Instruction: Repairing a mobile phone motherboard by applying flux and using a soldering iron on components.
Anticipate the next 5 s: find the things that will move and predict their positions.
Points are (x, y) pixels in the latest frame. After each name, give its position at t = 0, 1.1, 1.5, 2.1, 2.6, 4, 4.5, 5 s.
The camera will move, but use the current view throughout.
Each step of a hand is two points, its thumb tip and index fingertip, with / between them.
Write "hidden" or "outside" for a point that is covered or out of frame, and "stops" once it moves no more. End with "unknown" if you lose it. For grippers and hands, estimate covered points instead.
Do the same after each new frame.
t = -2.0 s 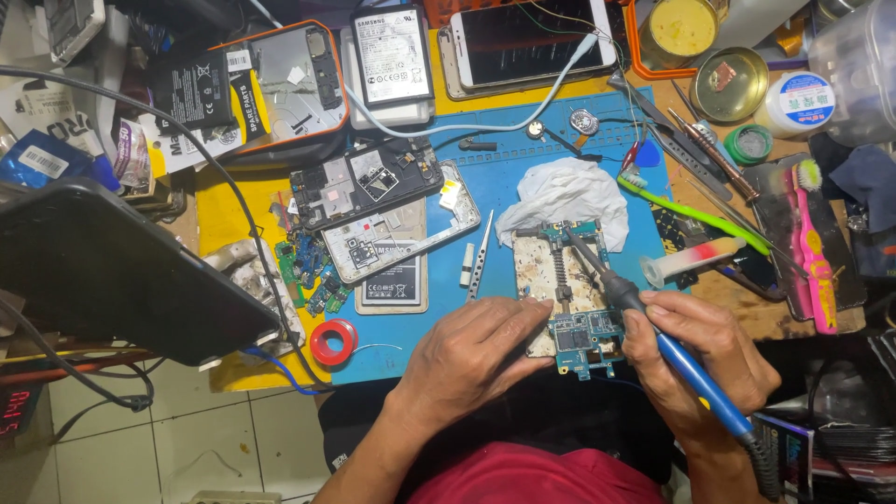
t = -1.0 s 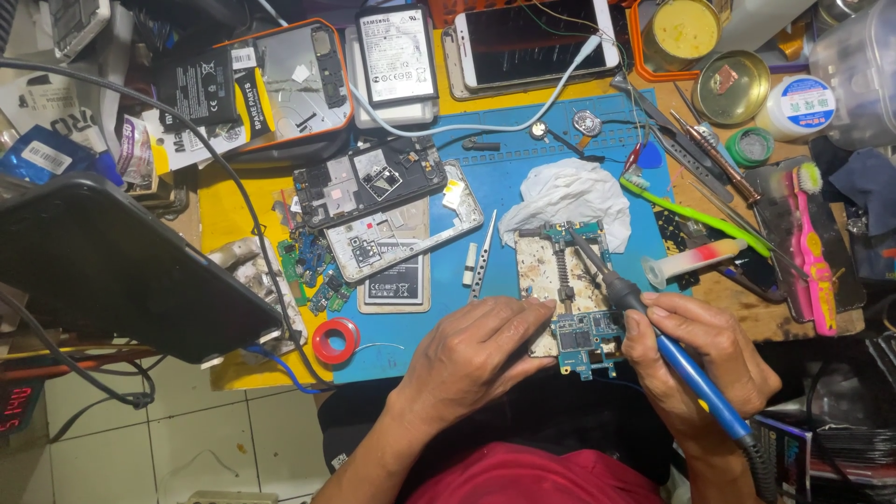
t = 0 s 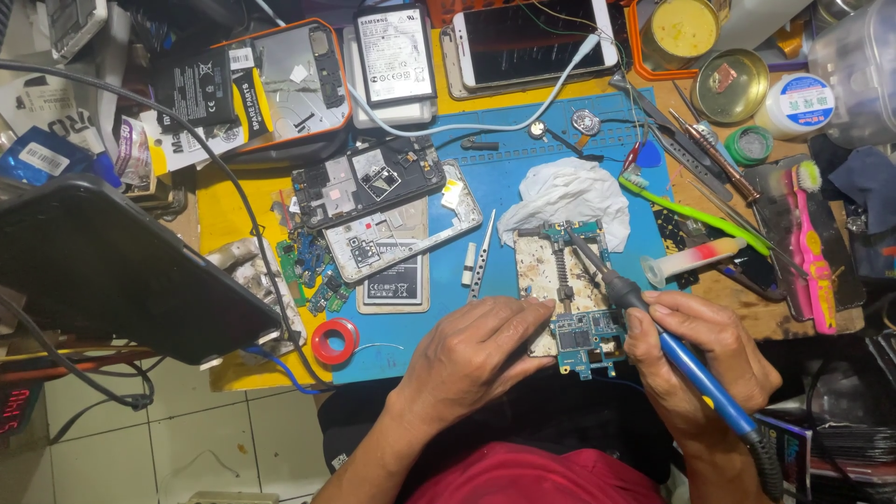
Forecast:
blue soldering iron: (672, 349) (674, 345) (673, 347) (712, 360) outside outside hidden hidden
left hand: (556, 359)/(549, 310) (555, 358)/(548, 308) (555, 359)/(549, 309) (555, 359)/(548, 308) (546, 364)/(553, 306) (497, 340)/(504, 277) (540, 360)/(551, 299) (561, 357)/(564, 303)
right hand: (632, 310)/(660, 317) (633, 308)/(664, 314) (634, 310)/(662, 316) (684, 328)/(716, 340) outside outside outside (866, 313)/(882, 304)

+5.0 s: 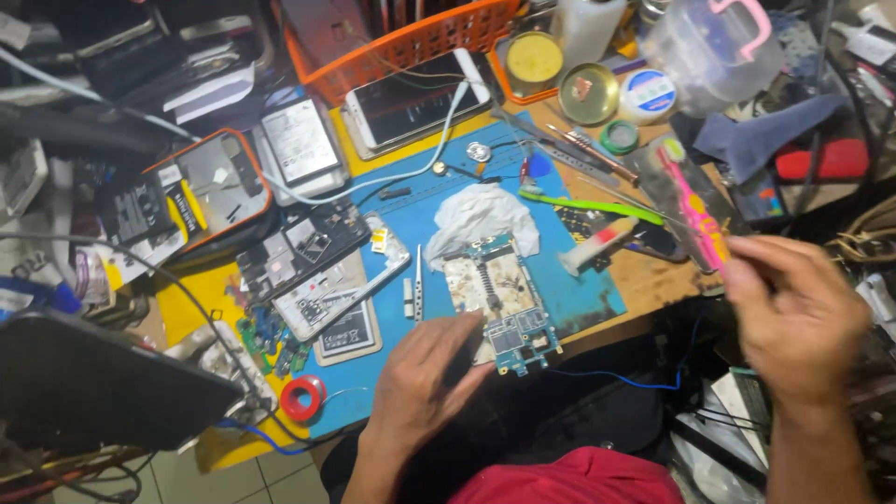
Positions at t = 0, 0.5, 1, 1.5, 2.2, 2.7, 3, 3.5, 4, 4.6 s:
teal phone motherboard: (519, 325) (519, 325) (519, 325) (519, 325) (519, 325) (519, 325) (519, 325) (491, 326) (484, 330) (478, 334)
stained metal circuit board holder: (490, 293) (490, 293) (490, 293) (490, 293) (490, 293) (490, 293) (490, 293) (472, 289) (469, 292) (465, 295)
crumpled white tissue: (482, 221) (482, 221) (462, 234) (458, 237) (450, 235) (454, 210) (457, 211) (467, 207) stops
left hand: (492, 365)/(479, 317) (486, 358)/(469, 312) (482, 356)/(467, 312) (483, 359)/(467, 314) (482, 358)/(466, 313) (482, 359)/(464, 314) (482, 359)/(464, 314) (456, 357)/(444, 311) (450, 357)/(435, 312) (440, 321)/(437, 297)
right hand: (745, 260)/(752, 248) (526, 211)/(512, 178) (476, 243)/(476, 233) (473, 245)/(479, 238) (470, 245)/(473, 236) (477, 207)/(476, 200) (481, 218)/(481, 212) (515, 239)/(486, 233) (518, 260)/(474, 232) (502, 223)/(484, 213)

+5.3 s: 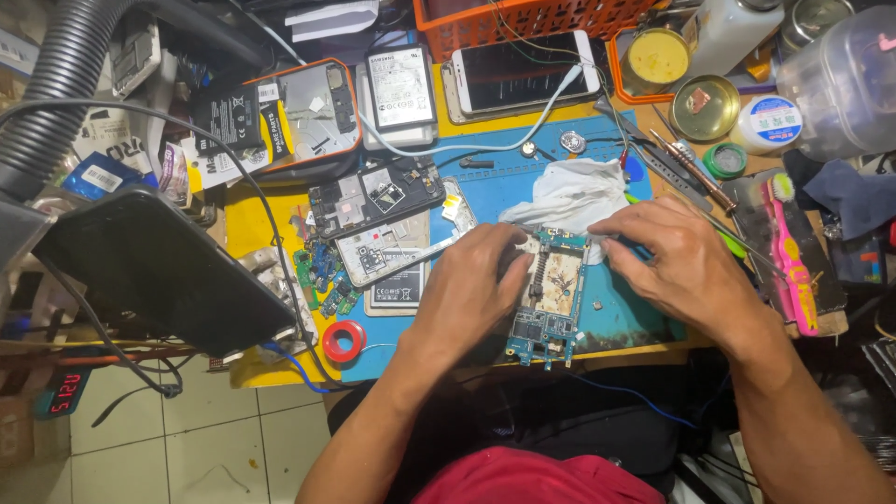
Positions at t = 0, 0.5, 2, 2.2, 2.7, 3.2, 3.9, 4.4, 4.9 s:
teal phone motherboard: (546, 325) (543, 328) (528, 232) (527, 229) (525, 229) stops
stained metal circuit board holder: (546, 284) (529, 280) (538, 260) (537, 257) (547, 252) (535, 250) stops
left hand: (526, 258)/(520, 243) (568, 386)/(510, 311) (507, 316)/(491, 293) (543, 330)/(519, 298) (567, 328)/(547, 287) (554, 314)/(549, 285) (554, 314)/(551, 291) (553, 316)/(548, 292) (560, 312)/(549, 291)
right hand: (600, 246)/(594, 233) (564, 293)/(529, 271) (546, 256)/(563, 253) (543, 247)/(560, 247) (578, 276)/(578, 265) (548, 242)/(556, 243) (547, 239)/(543, 235) (568, 293)/(562, 279) (569, 285)/(565, 277)

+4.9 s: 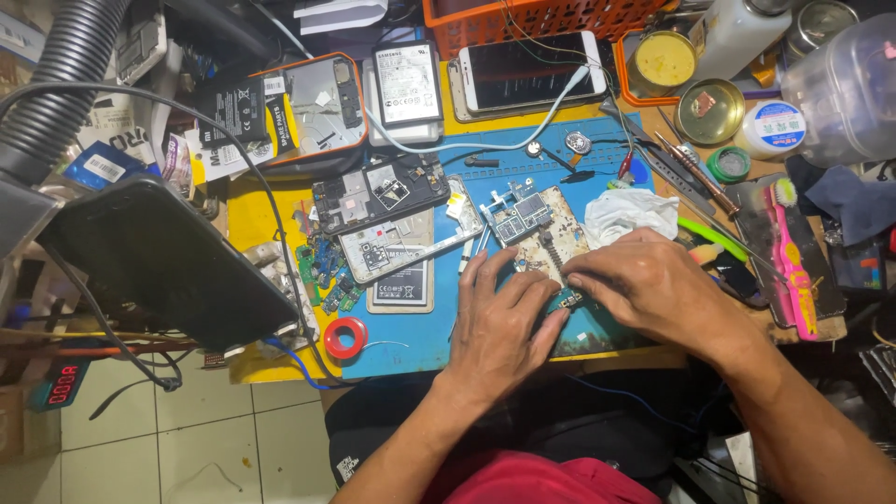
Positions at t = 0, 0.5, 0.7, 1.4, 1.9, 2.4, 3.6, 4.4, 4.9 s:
right hand: (574, 282)/(569, 274) (574, 280)/(568, 273) (578, 267)/(570, 261) (583, 284)/(579, 272) (575, 273)/(574, 266) (550, 244)/(549, 238) (597, 290)/(587, 277) (574, 289)/(572, 277) (571, 274)/(567, 270)

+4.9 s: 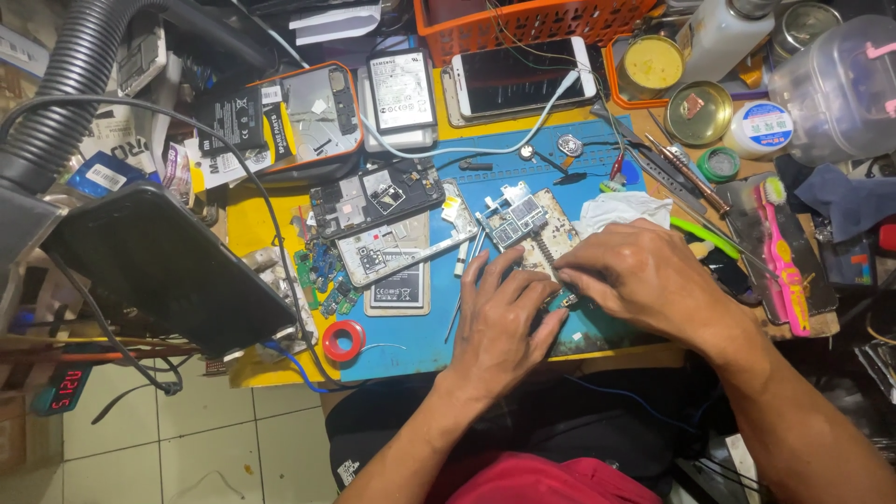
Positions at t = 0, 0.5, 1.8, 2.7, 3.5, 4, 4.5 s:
teal phone motherboard: (517, 223) (522, 221) (549, 263) (483, 160) (503, 142) (506, 145) (491, 139)
alligator clip test leads: (616, 165) (616, 165) (616, 165) (618, 161) (563, 160) (565, 170) (546, 151)
left hand: (561, 311)/(554, 292) (565, 305)/(557, 285) (536, 285)/(527, 286) (476, 178)/(470, 164) (496, 157)/(491, 145) (496, 157)/(493, 150) (484, 152)/(482, 146)
right hand: (563, 275)/(560, 272) (593, 294)/(580, 274) (581, 246)/(581, 209) (635, 174)/(615, 161) (580, 176)/(581, 151) (581, 176)/(575, 156) (551, 151)/(548, 144)

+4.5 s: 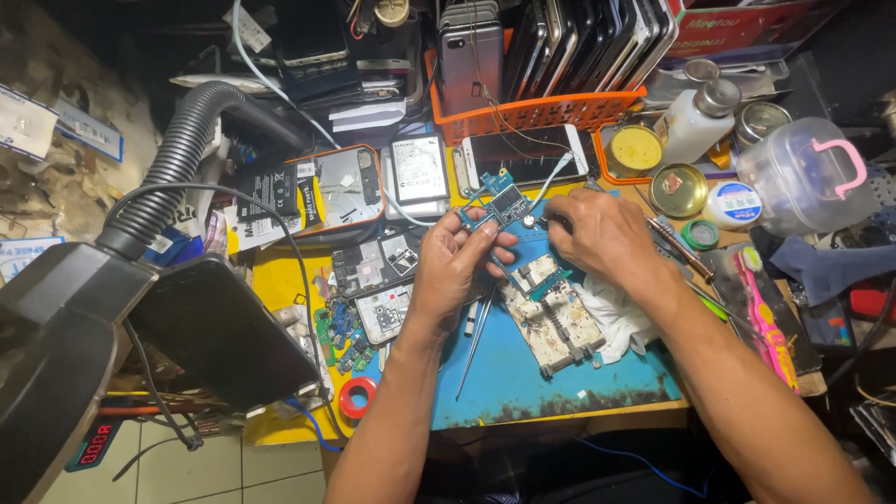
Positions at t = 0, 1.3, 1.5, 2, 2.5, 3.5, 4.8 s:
teal phone motherboard: (501, 213) (515, 226) stops
alligator clip test leads: (547, 221) (553, 229) (552, 229) (551, 229) (549, 228) (555, 229) (554, 244)
left hand: (496, 224)/(492, 217) (505, 235)/(497, 231) (505, 234)/(498, 229) (508, 234)/(499, 230) (510, 235)/(502, 230) stops
right hand: (552, 221)/(549, 215) (565, 236)/(562, 225) (563, 236)/(562, 228) (562, 238)/(561, 230) (560, 236)/(559, 229) (558, 243)/(564, 226) (573, 263)/(565, 249)

